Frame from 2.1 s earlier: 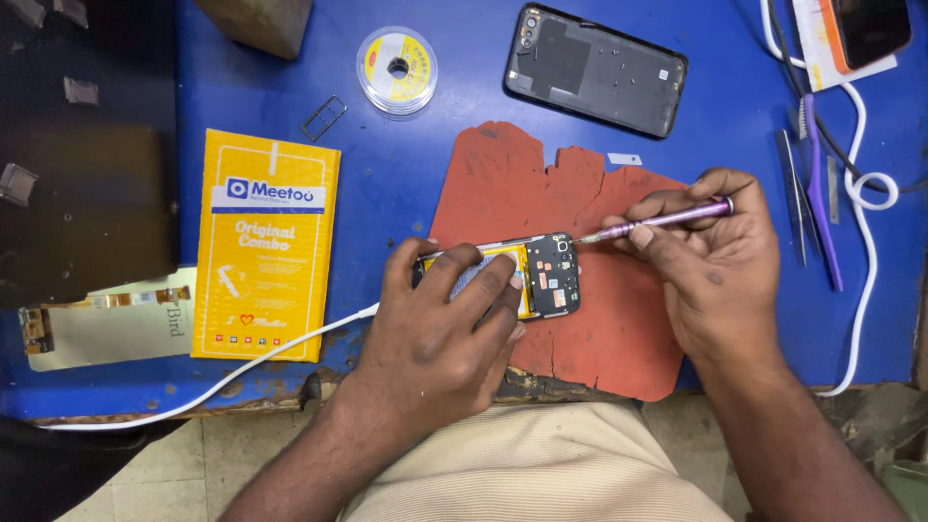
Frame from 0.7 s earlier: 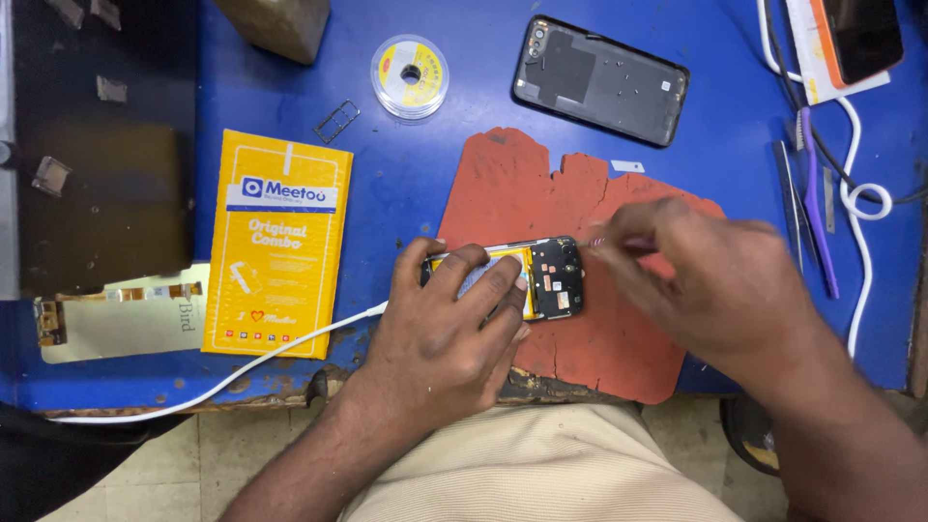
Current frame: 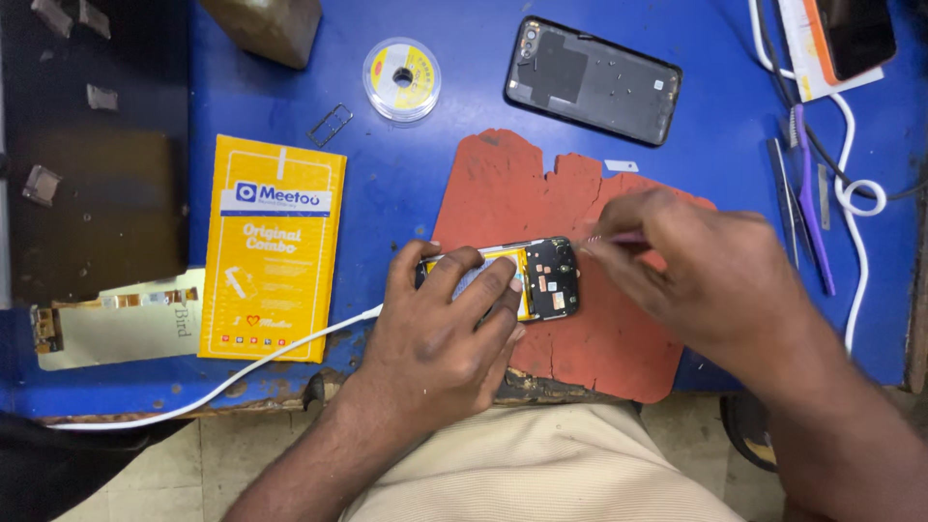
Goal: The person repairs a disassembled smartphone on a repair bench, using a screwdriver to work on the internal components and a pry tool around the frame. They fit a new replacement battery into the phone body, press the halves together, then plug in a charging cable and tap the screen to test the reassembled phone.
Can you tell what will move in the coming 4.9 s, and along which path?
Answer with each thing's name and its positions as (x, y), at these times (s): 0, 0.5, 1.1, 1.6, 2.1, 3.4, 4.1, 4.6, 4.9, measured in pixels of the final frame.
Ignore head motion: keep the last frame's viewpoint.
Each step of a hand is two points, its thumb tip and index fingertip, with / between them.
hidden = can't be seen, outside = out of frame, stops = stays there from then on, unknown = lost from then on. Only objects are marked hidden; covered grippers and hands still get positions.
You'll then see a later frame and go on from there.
purple precision screwdriver: (629, 238) (741, 112) (719, 72) (643, 271) (656, 303) (645, 225) (636, 245) (633, 242) (624, 244)
left hand: (511, 337)/(511, 295) (506, 339)/(506, 300) (494, 341)/(493, 304) (481, 357)/(480, 313) (498, 409)/(498, 363) (519, 303)/(519, 259) (519, 314)/(520, 273) (512, 312)/(516, 268) (510, 316)/(510, 275)
right hand: (589, 256)/(604, 219) (698, 131)/(768, 84) (697, 86)/(764, 48) (629, 275)/(677, 244) (642, 318)/(692, 290) (601, 249)/(635, 204) (603, 259)/(636, 225) (597, 257)/(631, 227) (595, 262)/(603, 228)

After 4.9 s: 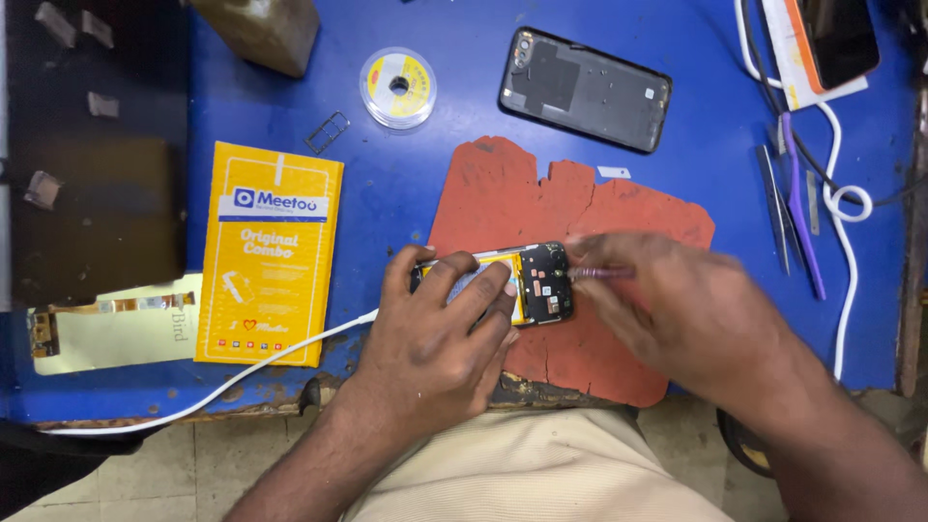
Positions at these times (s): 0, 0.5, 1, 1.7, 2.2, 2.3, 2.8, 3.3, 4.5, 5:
purple precision screwdriver: (615, 273) (626, 275) (709, 104) (696, 267) (658, 313) (658, 312) (653, 318) (651, 319) (618, 325) (606, 330)
right hand: (586, 290)/(594, 256) (592, 294)/(618, 261) (688, 116)/(744, 85) (682, 273)/(750, 254) (644, 321)/(703, 307) (644, 320)/(700, 303) (638, 323)/(695, 308) (636, 326)/(692, 309) (590, 346)/(610, 311) (583, 351)/(606, 318)

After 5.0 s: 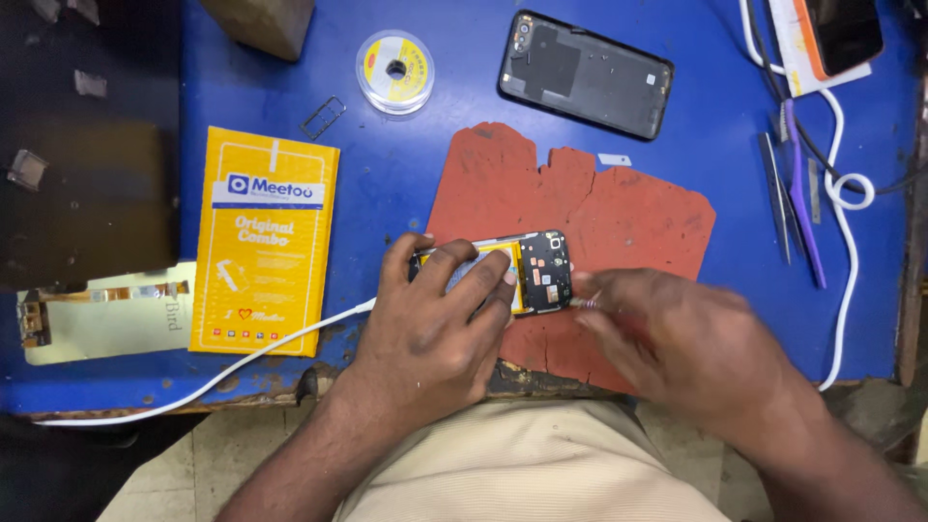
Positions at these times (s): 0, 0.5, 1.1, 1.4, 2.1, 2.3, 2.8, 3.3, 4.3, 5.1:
purple precision screwdriver: (609, 307) (725, 100) (733, 80) (639, 297) (623, 300) (622, 299) (587, 316) (576, 314) (579, 312) (787, 40)
right hand: (586, 329)/(609, 295) (692, 114)/(752, 74) (703, 97)/(779, 60) (629, 302)/(679, 283) (615, 311)/(660, 287) (614, 310)/(658, 286) (584, 343)/(606, 337) (574, 341)/(581, 313) (560, 335)/(574, 309) (743, 75)/(832, 24)

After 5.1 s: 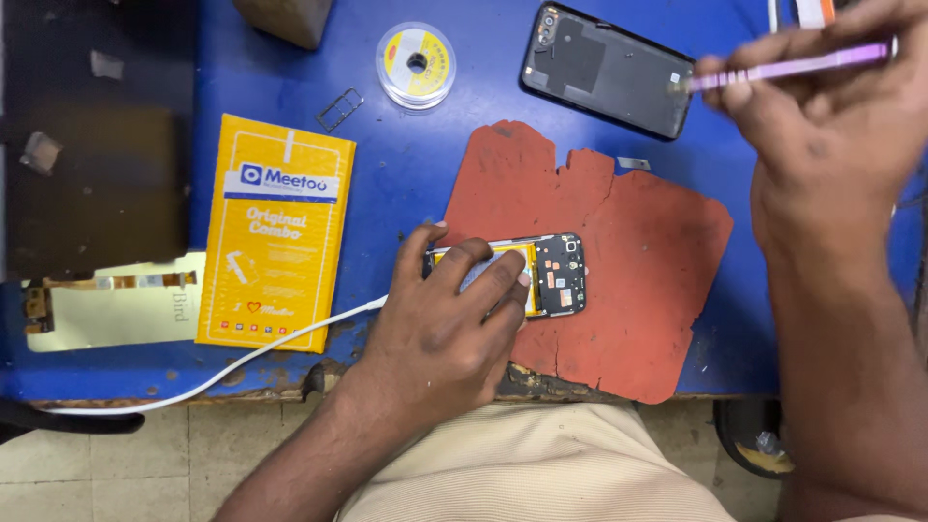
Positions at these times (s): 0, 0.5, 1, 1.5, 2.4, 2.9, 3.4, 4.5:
purple precision screwdriver: (784, 68) (656, 259) (645, 267) (650, 272) (650, 292) (647, 298) (661, 291) (628, 329)
left hand: (501, 335)/(514, 291) (496, 339)/(511, 296) (496, 342)/(509, 300) (495, 343)/(508, 299) (519, 348)/(550, 299) (518, 351)/(536, 300) (516, 348)/(516, 311) (521, 351)/(526, 327)
right hand: (742, 99)/(828, 55) (650, 271)/(695, 227) (637, 279)/(678, 234) (635, 285)/(685, 248) (631, 300)/(695, 283) (627, 306)/(692, 287) (640, 295)/(707, 286) (608, 339)/(679, 318)

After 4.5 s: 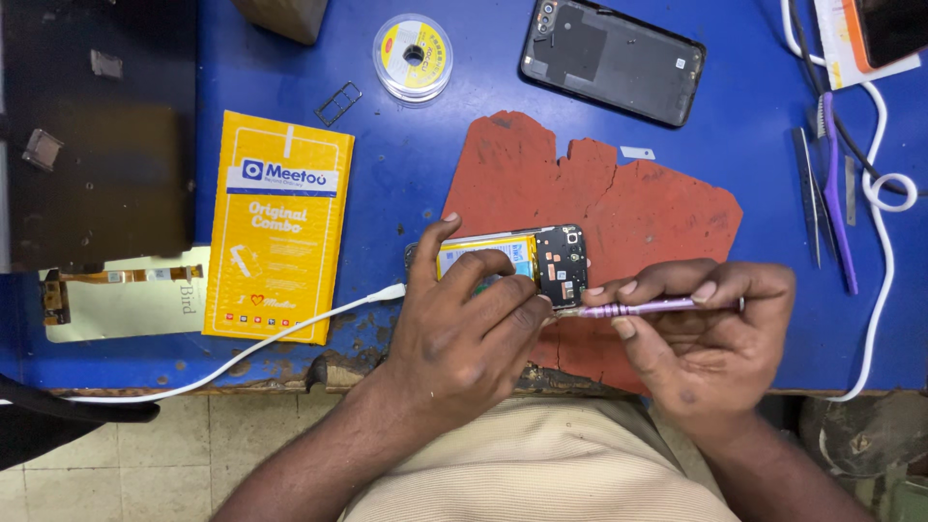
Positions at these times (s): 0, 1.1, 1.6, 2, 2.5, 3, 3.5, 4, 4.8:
purple precision screwdriver: (650, 307) (644, 322) (642, 310) (642, 309) (654, 304) (646, 286) (642, 283) (647, 276) (619, 285)
left hand: (537, 330)/(543, 305) (537, 317)/(537, 300) (539, 319)/(538, 300) (538, 316)/(537, 300) (549, 323)/(542, 270) (538, 324)/(542, 298) (541, 326)/(543, 300) (551, 334)/(563, 306) (547, 334)/(554, 308)
right hand: (629, 318)/(704, 295) (618, 326)/(697, 317) (625, 321)/(699, 299) (621, 319)/(696, 301) (628, 311)/(707, 288) (630, 290)/(691, 281) (618, 297)/(654, 281) (613, 302)/(624, 278) (607, 306)/(612, 278)

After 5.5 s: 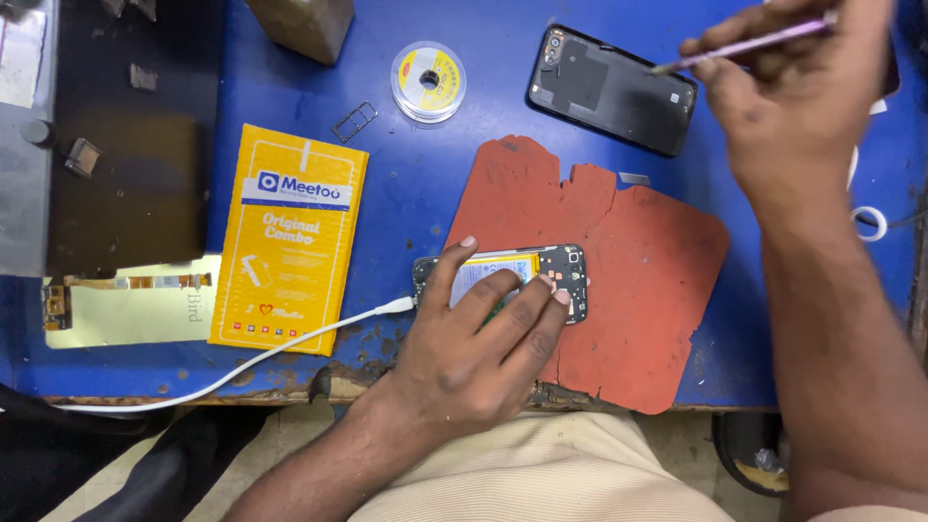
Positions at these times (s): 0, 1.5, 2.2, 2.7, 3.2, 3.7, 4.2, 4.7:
purple precision screwdriver: (744, 46) (644, 299) (669, 309) (650, 323) (639, 317) (646, 311) (667, 308) (630, 336)
left hand: (544, 334)/(555, 299) (539, 314)/(530, 302) (521, 317)/(531, 298) (523, 317)/(530, 301) (531, 320)/(531, 302) (522, 330)/(531, 311) (526, 330)/(530, 315) (524, 330)/(523, 320)
right hand: (713, 71)/(778, 24) (625, 311)/(700, 294) (648, 319)/(712, 302) (621, 323)/(654, 309) (606, 324)/(622, 309) (607, 327)/(628, 304) (631, 324)/(673, 289) (605, 346)/(670, 324)

